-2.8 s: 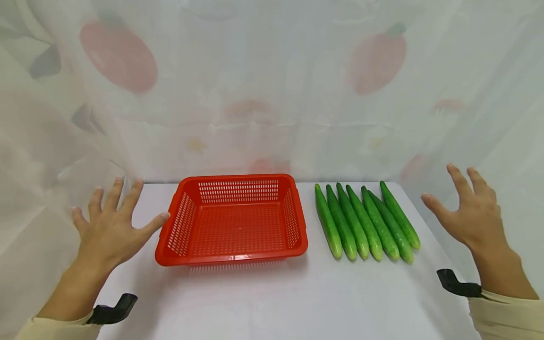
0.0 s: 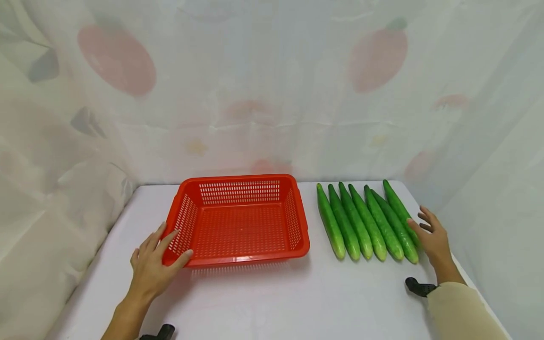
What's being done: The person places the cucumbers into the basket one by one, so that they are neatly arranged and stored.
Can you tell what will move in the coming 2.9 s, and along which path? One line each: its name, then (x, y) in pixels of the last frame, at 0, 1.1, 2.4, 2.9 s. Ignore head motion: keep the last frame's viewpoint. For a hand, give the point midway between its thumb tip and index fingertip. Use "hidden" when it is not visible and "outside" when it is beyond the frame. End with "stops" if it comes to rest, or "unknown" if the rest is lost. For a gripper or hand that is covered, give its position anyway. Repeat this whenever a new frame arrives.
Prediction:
green cucumber: (403, 213) (403, 209) (357, 184) (322, 186)
right hand: (412, 213) (415, 223) (381, 194) (344, 190)

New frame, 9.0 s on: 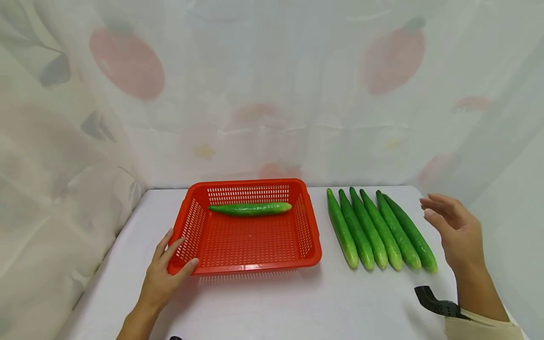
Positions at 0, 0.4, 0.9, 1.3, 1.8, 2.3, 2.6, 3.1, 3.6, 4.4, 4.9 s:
dark green cucumber: (413, 231) (413, 231) (413, 231) (413, 231) (412, 231) (413, 228) (416, 222) (417, 215) (406, 206) (374, 195) (348, 189)
right hand: (424, 205) (430, 213) (424, 224) (418, 234) (416, 239) (424, 240) (426, 237) (428, 230) (422, 221) (396, 211) (372, 202)

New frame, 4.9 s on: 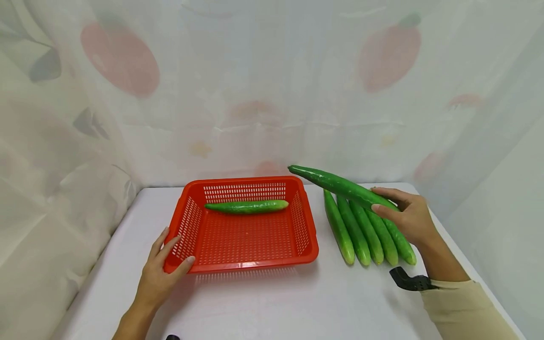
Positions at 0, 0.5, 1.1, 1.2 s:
dark green cucumber: (344, 187) (318, 185) (291, 185) (289, 184)
right hand: (369, 200) (341, 192) (313, 187) (311, 186)

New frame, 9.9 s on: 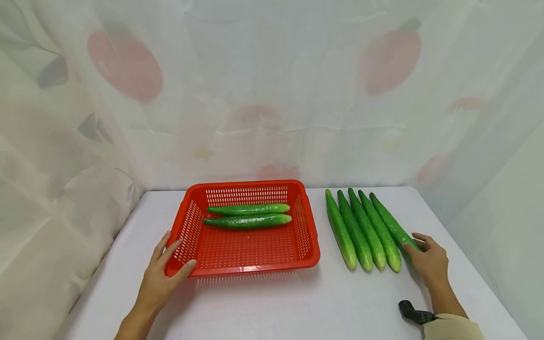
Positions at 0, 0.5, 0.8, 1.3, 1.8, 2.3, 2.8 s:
green cucumber: (396, 229) (407, 216) (401, 208) (377, 196) (343, 192) (307, 191) (272, 187)
right hand: (406, 239) (419, 232) (416, 223) (400, 205) (368, 198) (331, 194) (296, 187)

